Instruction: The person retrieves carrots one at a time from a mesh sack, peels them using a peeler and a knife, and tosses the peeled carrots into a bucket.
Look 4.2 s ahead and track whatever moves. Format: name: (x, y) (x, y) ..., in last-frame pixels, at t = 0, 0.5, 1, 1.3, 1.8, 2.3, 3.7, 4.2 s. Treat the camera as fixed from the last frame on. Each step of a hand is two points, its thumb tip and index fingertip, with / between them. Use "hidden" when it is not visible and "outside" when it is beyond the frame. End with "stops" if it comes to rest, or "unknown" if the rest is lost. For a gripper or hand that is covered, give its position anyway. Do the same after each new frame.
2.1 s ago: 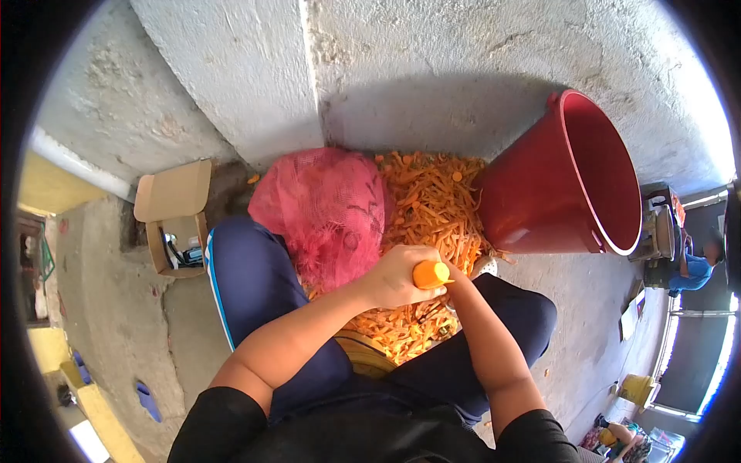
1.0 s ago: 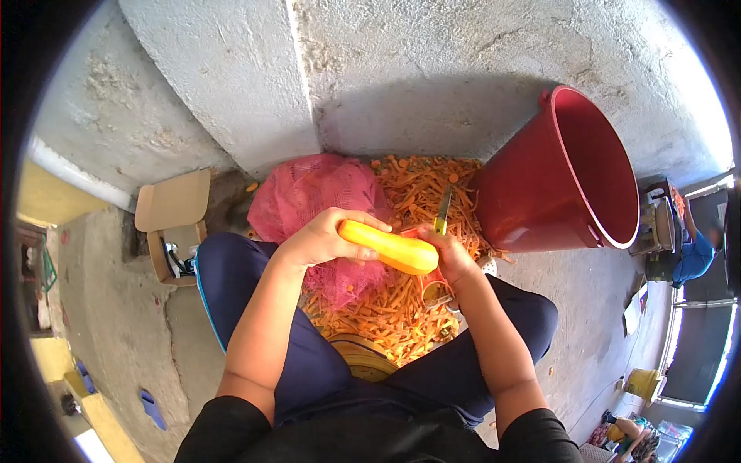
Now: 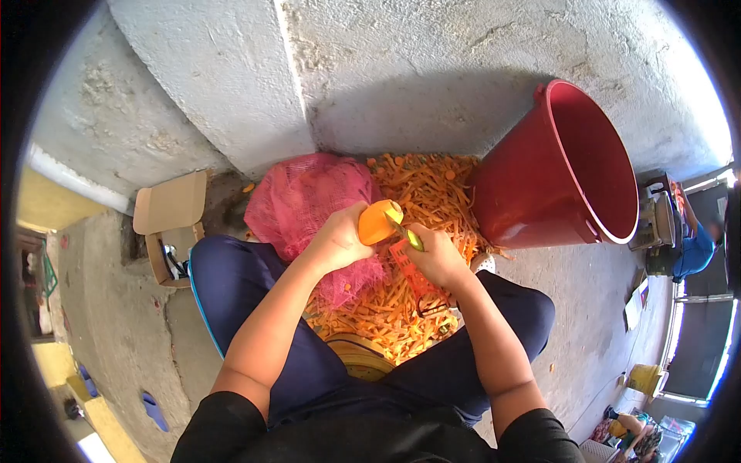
orange carrot: (375, 225) (377, 230) (377, 236) (378, 243) (379, 247) (401, 260) hidden hidden
orange plastic peeler: (417, 278) (419, 282) (417, 285) (417, 286) (420, 287) (408, 315) (434, 297) (424, 275)
green-handled knife: (406, 234) (409, 238) (407, 242) (408, 239) (408, 242) hidden (400, 266) (393, 254)
left hand: (371, 246)/(374, 219) (370, 252)/(376, 224) (365, 254)/(377, 224) (375, 269)/(384, 243) (373, 276)/(386, 250) (401, 282)/(403, 252) (320, 226)/(318, 227) (303, 215)/(299, 217)
right hand: (408, 248)/(416, 243) (410, 249)/(414, 246) (406, 250)/(408, 248) (404, 246)/(406, 244) (404, 244)/(407, 245) (382, 288)/(380, 284) (419, 271)/(419, 266) (410, 255)/(413, 250)

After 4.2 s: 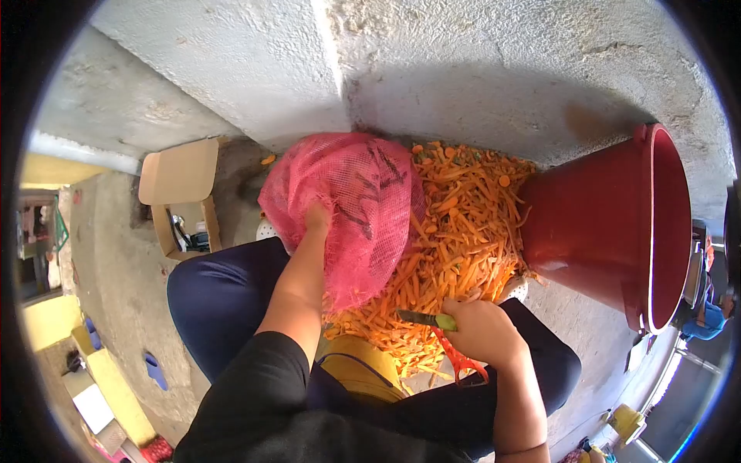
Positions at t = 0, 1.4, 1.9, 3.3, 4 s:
long tapered carrot: hidden (364, 366) (413, 283) (442, 310) (448, 349)
orange plastic peeler: (460, 355) (526, 349) (500, 313) (546, 285) (545, 278)
green-handled knife: (430, 319) (574, 316) (555, 289) (605, 295) (588, 285)
left hand: (327, 206)/(323, 207) (317, 409)/(371, 352) (414, 293)/(425, 267) (455, 333)/(451, 292) (451, 327)/(469, 326)
right hand: (450, 327)/(454, 318) (552, 306)/(536, 309) (522, 280)/(518, 272) (583, 272)/(586, 263) (576, 264)/(585, 261)

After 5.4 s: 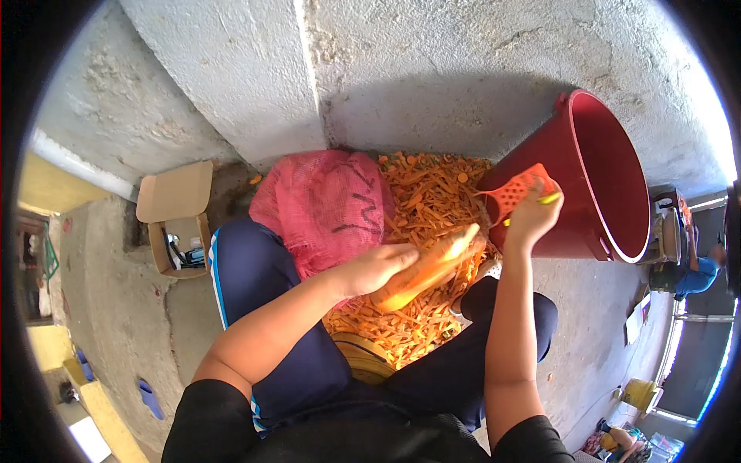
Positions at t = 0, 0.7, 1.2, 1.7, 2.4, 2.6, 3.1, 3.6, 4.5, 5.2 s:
long tapered carrot: (424, 272) (399, 252) (409, 268) (391, 264) (398, 247) (395, 252) (404, 272) (397, 259) (402, 250) (393, 252)
orange plastic peeler: (515, 193) (421, 245) (506, 195) (417, 252) (431, 246) (414, 250) (501, 199) (421, 249) (485, 204) (415, 243)
green-handled knife: (549, 199) (474, 238) (559, 197) (473, 242) (493, 237) (467, 242) (548, 202) (476, 237) (524, 192) (467, 223)
left hand: (414, 252)/(425, 257) (405, 224)/(427, 238) (414, 247)/(428, 256) (407, 230)/(429, 242) (400, 225)/(421, 240) (402, 227)/(424, 238) (409, 244)/(425, 250) (407, 231)/(429, 245) (414, 257)/(418, 238) (396, 222)/(421, 236)
right hand: (535, 177)/(540, 179) (442, 217)/(453, 207) (532, 178)/(532, 176) (439, 223)/(444, 216) (454, 215)/(459, 208) (435, 222)/(444, 215) (524, 183)/(524, 183) (440, 221)/(446, 214) (497, 180)/(496, 175) (421, 219)/(426, 212)

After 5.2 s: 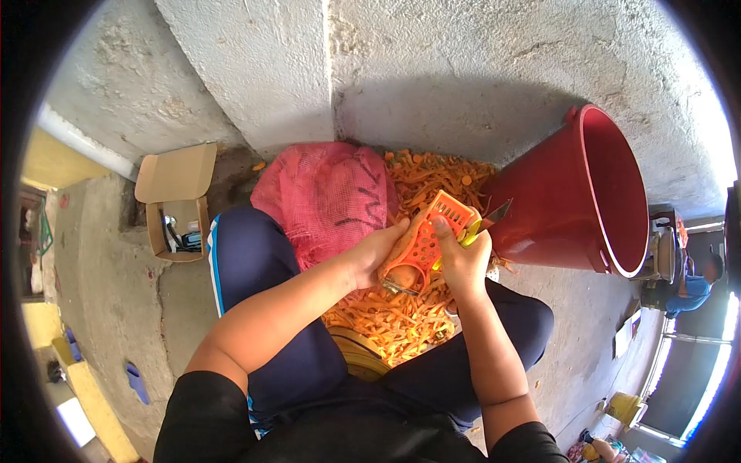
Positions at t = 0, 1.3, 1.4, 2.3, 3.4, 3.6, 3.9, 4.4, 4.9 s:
long tapered carrot: (402, 249) (414, 272) (421, 280) (410, 273) (420, 279) (417, 271) (407, 251) (402, 227) (409, 243)
orange plastic peeler: (427, 242) (486, 210) (519, 201) (482, 212) (515, 205) (517, 207) (492, 220) (451, 273) (445, 280)
green-handled knife: (480, 226) (531, 208) (551, 207) (525, 209) (547, 206) (559, 211) (532, 213) (448, 236) (445, 247)
left hand: (407, 219)/(431, 235) (421, 239)/(436, 256) (424, 245)/(439, 264) (420, 241)/(433, 258) (425, 252)/(436, 260) (430, 271)/(434, 260) (423, 270)/(422, 235) (405, 245)/(401, 222) (408, 255)/(409, 236)
right hand: (436, 218)/(440, 211) (501, 192)/(504, 195) (533, 185)/(533, 189) (494, 197)/(500, 195) (531, 187)/(531, 190) (537, 192)/(535, 193) (501, 200)/(503, 198) (442, 249)/(445, 240) (434, 254)/(438, 249)

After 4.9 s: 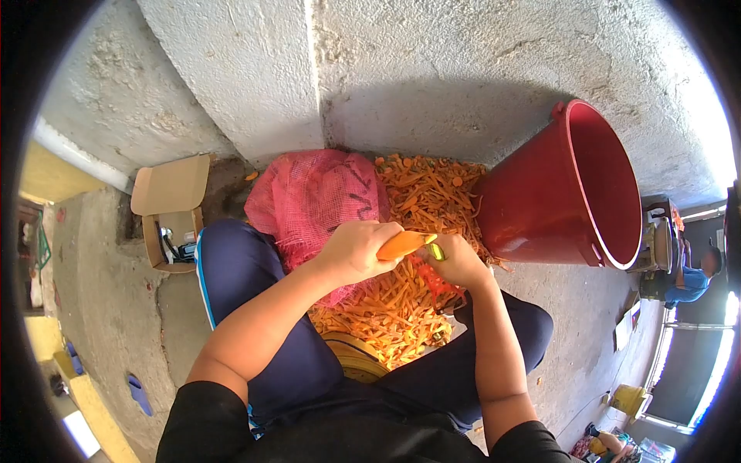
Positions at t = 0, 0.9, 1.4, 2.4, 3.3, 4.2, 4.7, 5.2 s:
long tapered carrot: (397, 245) (390, 230) (400, 246) (396, 241) (382, 228) (389, 237) (390, 240) (413, 273)
orange plastic peeler: (435, 280) (417, 278) (422, 279) (431, 261) (418, 282) (416, 292) (412, 290) (402, 308)
green-handled knife: (434, 248) (419, 245) (429, 239) (452, 213) (412, 242) (416, 248) (414, 248) (410, 257)
left hand: (397, 257)/(397, 239) (382, 242)/(387, 216) (389, 251)/(397, 230) (373, 261)/(384, 232) (385, 252)/(386, 220) (383, 262)/(390, 234) (381, 259)/(386, 232) (403, 296)/(421, 260)
right hand: (423, 255)/(427, 250) (413, 253)/(421, 251) (419, 249)/(425, 250) (430, 223)/(418, 222) (411, 254)/(417, 252) (413, 256)/(416, 260) (409, 253)/(411, 257) (384, 270)/(382, 264)

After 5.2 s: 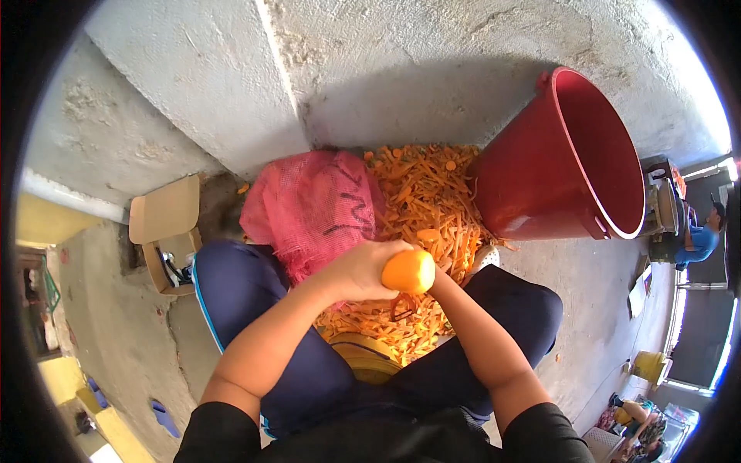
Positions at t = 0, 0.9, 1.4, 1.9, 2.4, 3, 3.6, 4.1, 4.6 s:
long tapered carrot: (406, 272) (653, 167) hidden hidden hidden hidden hidden hidden hidden
short stubby carrot: hidden hidden hidden hidden hidden hidden (351, 255) (400, 268) (411, 241)
orange plastic peeler: (405, 304) (430, 298) (464, 219) (428, 207) (425, 205) (435, 214) (453, 211) (466, 205) (463, 198)
green-handled knife: (406, 253) (402, 267) (482, 196) (436, 189) (434, 192) (438, 195) (484, 183) (495, 175) (489, 172)
left hand: (399, 296)/(414, 257) (542, 144)/(546, 126) (316, 268)/(318, 264) (315, 225)/(314, 220) (326, 189)/(325, 184) (328, 210)/(329, 205) (321, 262)/(343, 231) (373, 263)/(406, 230) (397, 221)/(423, 219)
right hand: (383, 268)/(379, 262) (410, 274)/(418, 273) (475, 200)/(476, 204) (430, 192)/(435, 188) (431, 196)/(434, 191) (441, 204)/(442, 194) (461, 185)/(457, 191) (475, 172)/(465, 171) (467, 170)/(454, 170)

